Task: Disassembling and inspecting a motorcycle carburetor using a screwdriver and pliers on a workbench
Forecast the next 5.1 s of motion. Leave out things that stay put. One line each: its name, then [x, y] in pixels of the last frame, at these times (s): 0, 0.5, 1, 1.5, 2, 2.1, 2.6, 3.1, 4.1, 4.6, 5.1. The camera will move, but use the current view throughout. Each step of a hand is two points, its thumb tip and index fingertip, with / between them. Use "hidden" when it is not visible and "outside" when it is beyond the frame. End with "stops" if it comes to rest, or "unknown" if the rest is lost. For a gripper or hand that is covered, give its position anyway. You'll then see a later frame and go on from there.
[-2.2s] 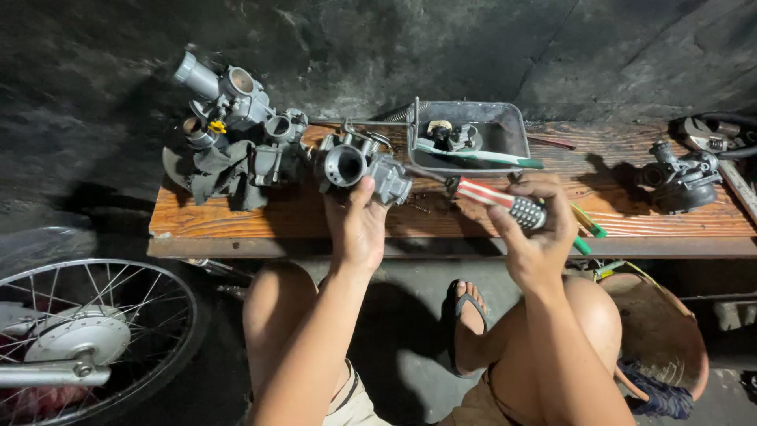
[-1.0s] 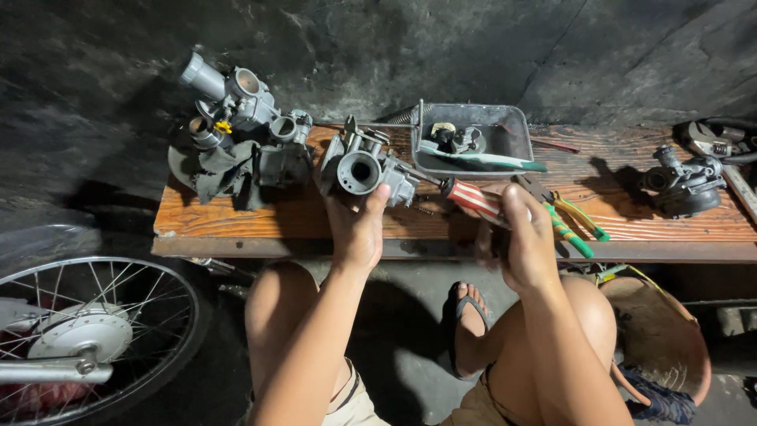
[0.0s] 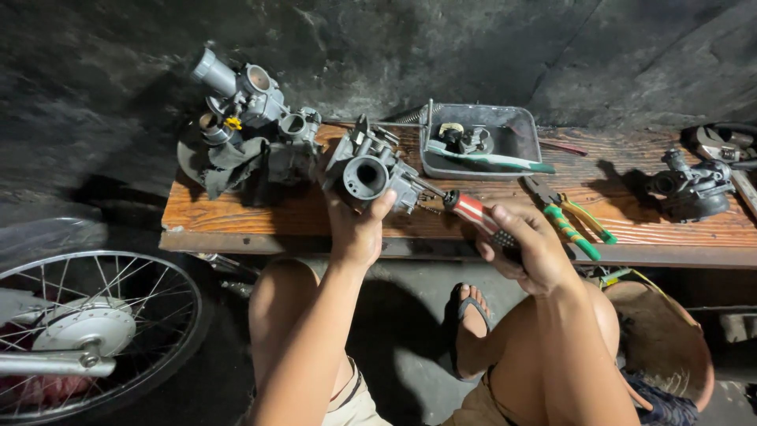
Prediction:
screwdriver with stars-and-stripes handle: [473, 212] [472, 213] [478, 200] [478, 195] stops
right hand: [500, 205]/[475, 209] [479, 224]/[467, 204] [473, 210]/[498, 172] [517, 189]/[523, 162] [490, 210]/[527, 166] [508, 195]/[523, 162] [512, 187]/[530, 161] [510, 198]/[528, 162] [512, 193]/[522, 168] [480, 213]/[511, 176] [518, 190]/[512, 165]

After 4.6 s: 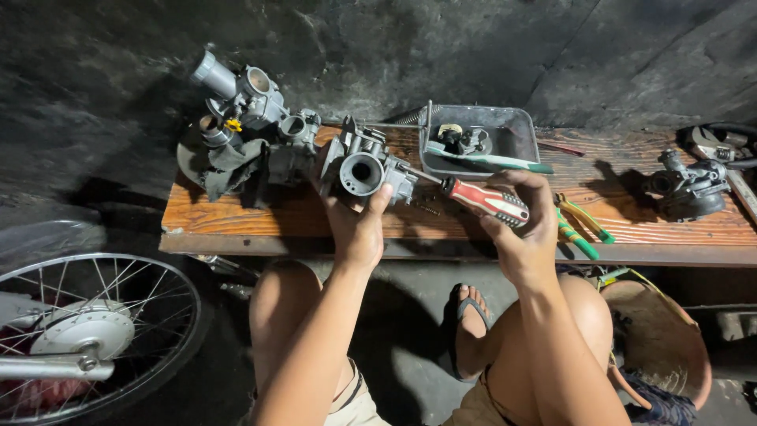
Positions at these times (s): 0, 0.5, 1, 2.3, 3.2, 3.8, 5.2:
screwdriver with stars-and-stripes handle: [475, 198] [477, 196] [481, 195] [491, 193] stops
right hand: [482, 215]/[512, 179] [520, 193]/[514, 168] [488, 213]/[521, 173] [519, 195]/[539, 165] [529, 192]/[528, 167] [525, 194]/[515, 177] [500, 204]/[520, 171]

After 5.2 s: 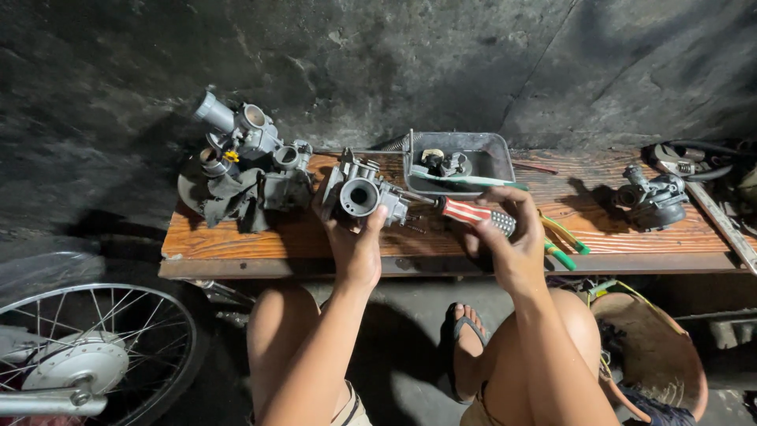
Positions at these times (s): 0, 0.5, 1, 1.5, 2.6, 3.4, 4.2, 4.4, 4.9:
silver carburetor: [364, 193] [356, 191] [364, 192] [367, 193] [382, 202] stops
screwdriver with stars-and-stripes handle: [466, 213] [479, 210] [475, 210] [464, 209] [504, 214] stops
left hand: [390, 199]/[341, 180] [379, 197]/[330, 179] [387, 202]/[336, 181] [392, 201]/[344, 178] [419, 228]/[363, 179] [416, 228]/[361, 177] stops
right hand: [477, 220]/[494, 190] [484, 225]/[498, 204] [483, 226]/[485, 206] [472, 222]/[471, 207] [420, 208]/[419, 207] [423, 208]/[423, 208] [425, 204]/[424, 212] [423, 207]/[424, 211] [421, 215]/[422, 217]

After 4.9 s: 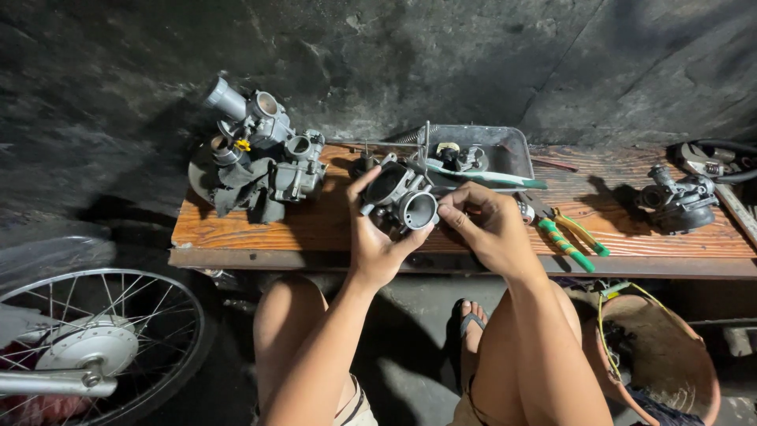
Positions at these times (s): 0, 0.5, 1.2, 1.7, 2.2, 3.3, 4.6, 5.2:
right hand: [436, 210]/[437, 212] [441, 205]/[439, 204] [442, 213]/[444, 213] [440, 210]/[441, 209] [441, 208]/[440, 207] [437, 205]/[436, 202] [425, 201]/[424, 200] [436, 201]/[434, 202]

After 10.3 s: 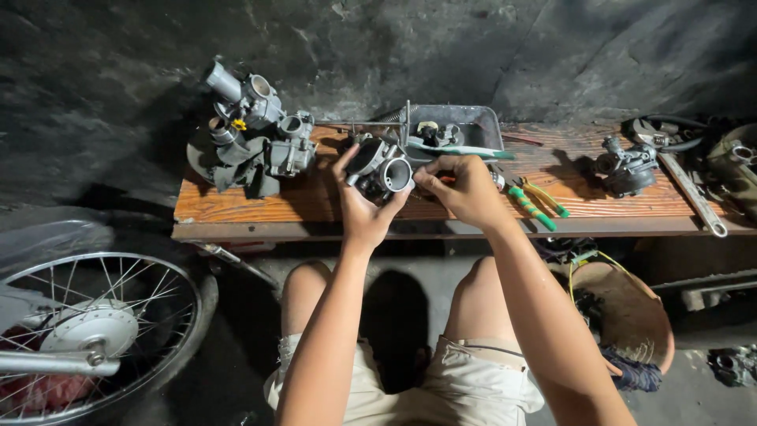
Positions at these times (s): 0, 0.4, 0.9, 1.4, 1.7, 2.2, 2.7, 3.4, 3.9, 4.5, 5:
silver carburetor: [380, 169] [379, 169] [378, 169] [384, 181] [387, 189] [389, 179] [376, 184] [389, 190] stops
left hand: [410, 187]/[358, 147] [409, 187]/[355, 148] [399, 182]/[353, 146] [391, 193]/[347, 149] [383, 188]/[396, 172] [380, 176]/[387, 171] [366, 187]/[368, 185] [377, 191]/[377, 189] stops
right hand: [416, 178]/[418, 177] [413, 175]/[413, 177] [396, 217]/[415, 163] [402, 211]/[415, 163] [398, 213]/[401, 163] [406, 199]/[410, 159] [381, 203]/[390, 164] [390, 201]/[401, 164] stops

